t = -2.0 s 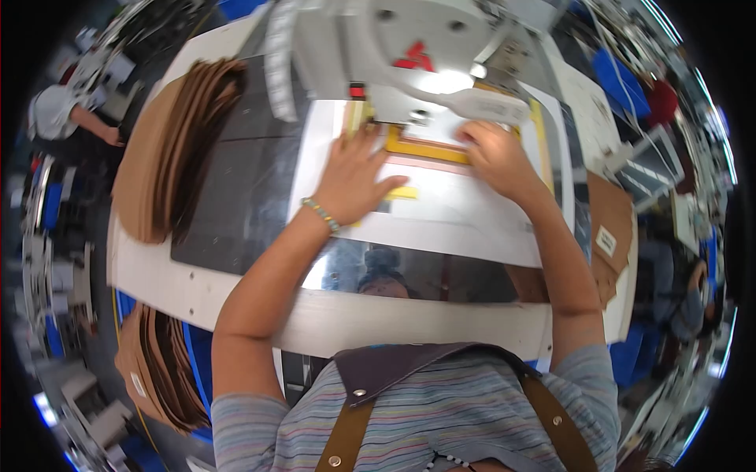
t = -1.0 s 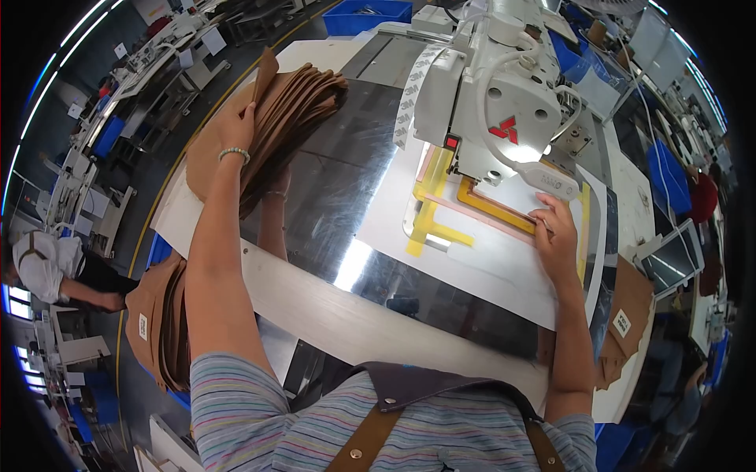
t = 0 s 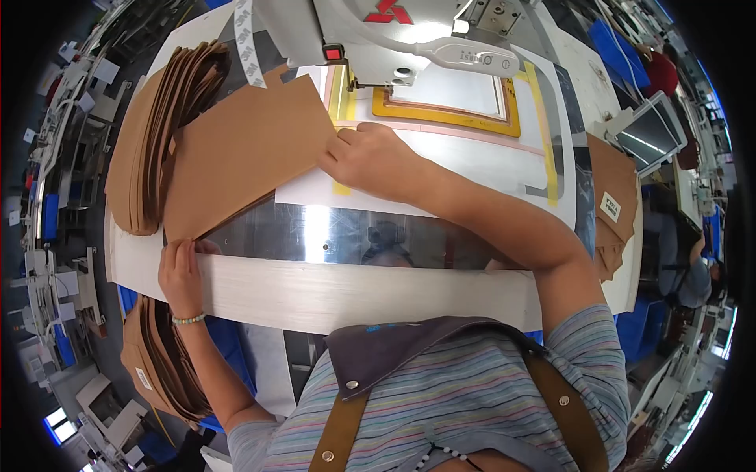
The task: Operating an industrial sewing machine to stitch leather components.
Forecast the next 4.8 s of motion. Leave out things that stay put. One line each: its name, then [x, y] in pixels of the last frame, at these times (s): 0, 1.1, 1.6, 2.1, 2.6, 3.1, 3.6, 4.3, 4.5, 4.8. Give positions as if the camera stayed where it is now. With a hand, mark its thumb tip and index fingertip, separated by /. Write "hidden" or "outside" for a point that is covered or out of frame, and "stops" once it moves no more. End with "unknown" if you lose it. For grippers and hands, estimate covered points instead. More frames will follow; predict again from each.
large brown fabric panel: [246, 153] [272, 120] [326, 105] [452, 93] [470, 97] [470, 98] [451, 96] [459, 95] [474, 102] [456, 95]
left hand: [191, 242]/[189, 236] [166, 194]/[169, 182] [214, 162]/[220, 150] [319, 121]/[330, 111] [324, 144]/[334, 115] [324, 143]/[334, 115] [331, 145]/[334, 114] [324, 147]/[332, 118] [316, 142]/[328, 113] [308, 140]/[325, 112]
right hand: [343, 160]/[336, 156] [356, 157]/[354, 157] [437, 141]/[435, 137] [535, 148]/[533, 144] [526, 172]/[533, 143] [530, 170]/[533, 145] [538, 169]/[535, 146] [533, 168]/[534, 146] [527, 169]/[530, 147] [589, 166]/[593, 152]

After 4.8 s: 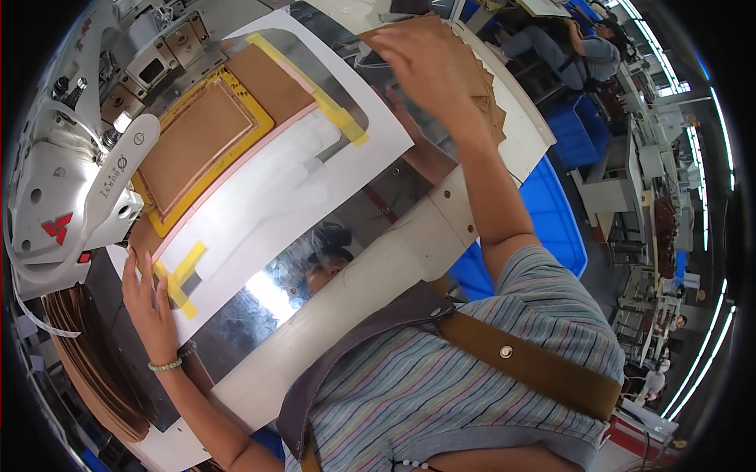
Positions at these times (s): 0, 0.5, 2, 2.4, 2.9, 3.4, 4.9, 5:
large brown fabric panel: [201, 144] [204, 147] [237, 87] [267, 85] [265, 83] [263, 85] [271, 90] [271, 89]
small brown pocket piece with white label: [408, 35] [429, 54] [185, 153] [186, 162] [185, 158] [182, 154] [198, 139] [197, 138]
left hand: [157, 281]/[146, 252] [160, 289]/[145, 257] [149, 224]/[148, 209] [158, 215]/[158, 189] [158, 213]/[154, 195] [151, 213]/[154, 189] [141, 209]/[136, 193] [140, 211]/[134, 195]
right hand: [381, 65]/[375, 47] [448, 55]/[454, 51] [188, 131]/[181, 134] [188, 161]/[172, 170] [191, 161]/[175, 166] [181, 149]/[183, 145] [188, 187]/[169, 206] [188, 187]/[170, 205]

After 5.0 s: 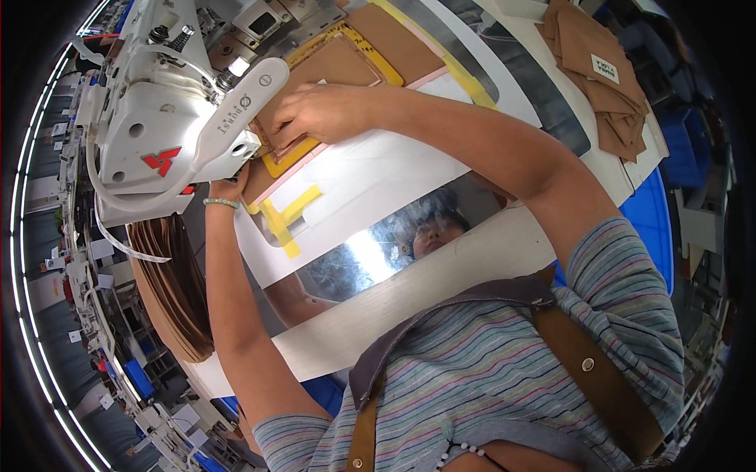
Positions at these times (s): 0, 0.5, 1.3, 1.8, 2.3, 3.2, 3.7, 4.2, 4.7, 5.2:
large brown fabric panel: [390, 50] [387, 47] [398, 52] [409, 68] [404, 68] [365, 153] [375, 142] [368, 149] [367, 157] [373, 156]
small brown pocket piece with white label: [317, 88] [321, 75] [323, 91] [336, 135] [346, 140] [348, 133] [347, 126] [346, 136] stops
left hand: [247, 153]/[241, 137] [249, 136]/[244, 122] [251, 147]/[247, 136] [240, 175]/[237, 159] [261, 200]/[259, 183] [344, 159]/[336, 122] [375, 150]/[369, 111] [332, 181]/[328, 143] [342, 175]/[333, 139] [352, 165]/[340, 134]
right hand: [304, 134]/[283, 149] [303, 133]/[284, 147] [294, 120]/[272, 125] [305, 136]/[285, 144] [337, 133]/[318, 134] [380, 102]/[369, 81] [388, 106]/[374, 90] [386, 112]/[374, 92] [387, 106]/[383, 92] [385, 110]/[382, 97]

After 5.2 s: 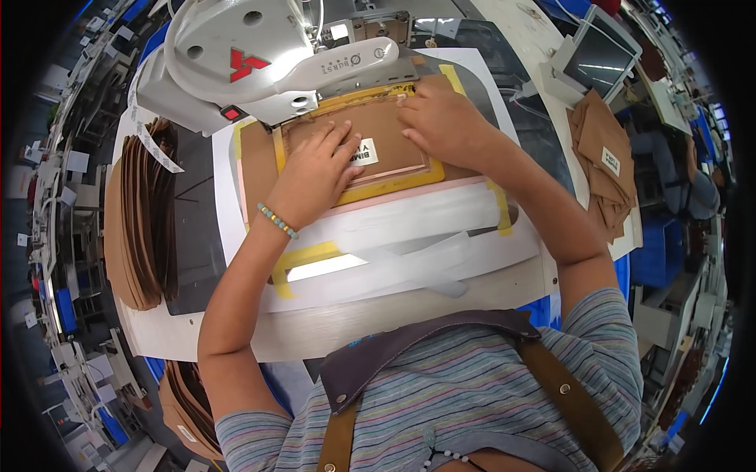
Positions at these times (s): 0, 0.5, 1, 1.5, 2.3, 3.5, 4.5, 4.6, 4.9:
large brown fabric panel: [378, 168] [379, 167] [364, 174] [351, 173] [324, 151] [281, 132] [280, 126] stops
small brown pocket piece with white label: [361, 140] [353, 145] [320, 153] [306, 158] [298, 161] [262, 132] [260, 121] stops
wide translucent white strip: [428, 255] [428, 255] [428, 255] [428, 255] [428, 255] [428, 255] [291, 240] [292, 241] [369, 226]
left hand: [356, 169]/[357, 136] [374, 168]/[371, 138] [368, 166]/[366, 137] [348, 158]/[349, 137] [331, 201]/[344, 173] [298, 165]/[307, 136] [196, 169]/[196, 150] [188, 171]/[186, 155] [191, 162]/[188, 147]
right hand: [405, 131]/[407, 118] [401, 141]/[394, 127] [381, 148]/[374, 131] [384, 156]/[372, 136] [374, 193]/[354, 183] [345, 158]/[341, 140] [365, 286]/[341, 280] [384, 260]/[363, 250] [382, 212]/[367, 176]

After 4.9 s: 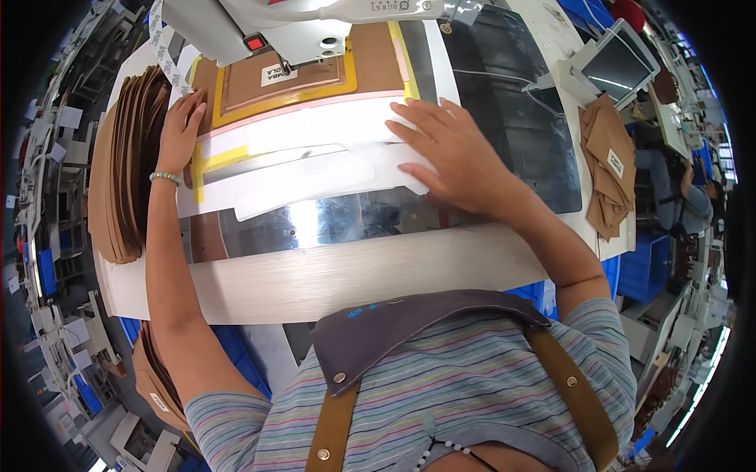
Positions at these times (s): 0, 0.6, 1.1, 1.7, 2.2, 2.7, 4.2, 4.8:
large brown fabric panel: [301, 78] [375, 62] [389, 62] [355, 51] [163, 153] [151, 386] hidden hidden
small brown pocket piece with white label: [281, 71] [281, 71] [383, 49] [352, 43] [147, 149] [147, 380] hidden hidden
wide translucent white strip: [313, 191] [313, 191] [313, 191] [313, 191] [313, 191] [313, 191] [422, 218] [408, 130]
left hand: [200, 106]/[199, 91] [259, 92]/[257, 70] [289, 71]/[274, 55] [253, 63]/[248, 70] [74, 201]/[75, 178] [158, 435]/[146, 430] [392, 220]/[398, 215] [339, 148]/[342, 118]
right hand: [406, 172]/[396, 134] [425, 147]/[401, 128] [460, 132]/[478, 90] [406, 152]/[398, 123] [417, 190]/[387, 166] [443, 180]/[419, 166] [449, 200]/[427, 168] [464, 135]/[463, 100]

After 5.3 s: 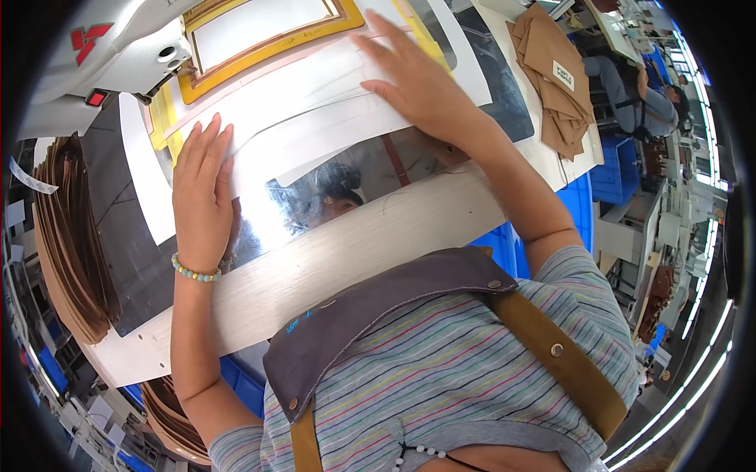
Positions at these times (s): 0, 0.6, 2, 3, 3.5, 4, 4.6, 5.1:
narrow translucent white strip: [337, 153] [333, 165] [342, 154] [312, 99] [321, 130] [330, 8] [230, 46] [232, 46]
left hand: [224, 163]/[228, 125] [226, 149]/[247, 112] [309, 191]/[304, 165] [253, 139]/[247, 99] [298, 158]/[304, 164] [199, 130]/[197, 120] [224, 133]/[199, 103] [222, 126]/[198, 95]
right hand: [361, 89]/[352, 43] [374, 177]/[353, 150] [374, 157]/[372, 148] [342, 100]/[337, 90] [357, 111]/[336, 96] [321, 5]/[324, 1] [243, 50]/[265, 46] [252, 38]/[261, 35]

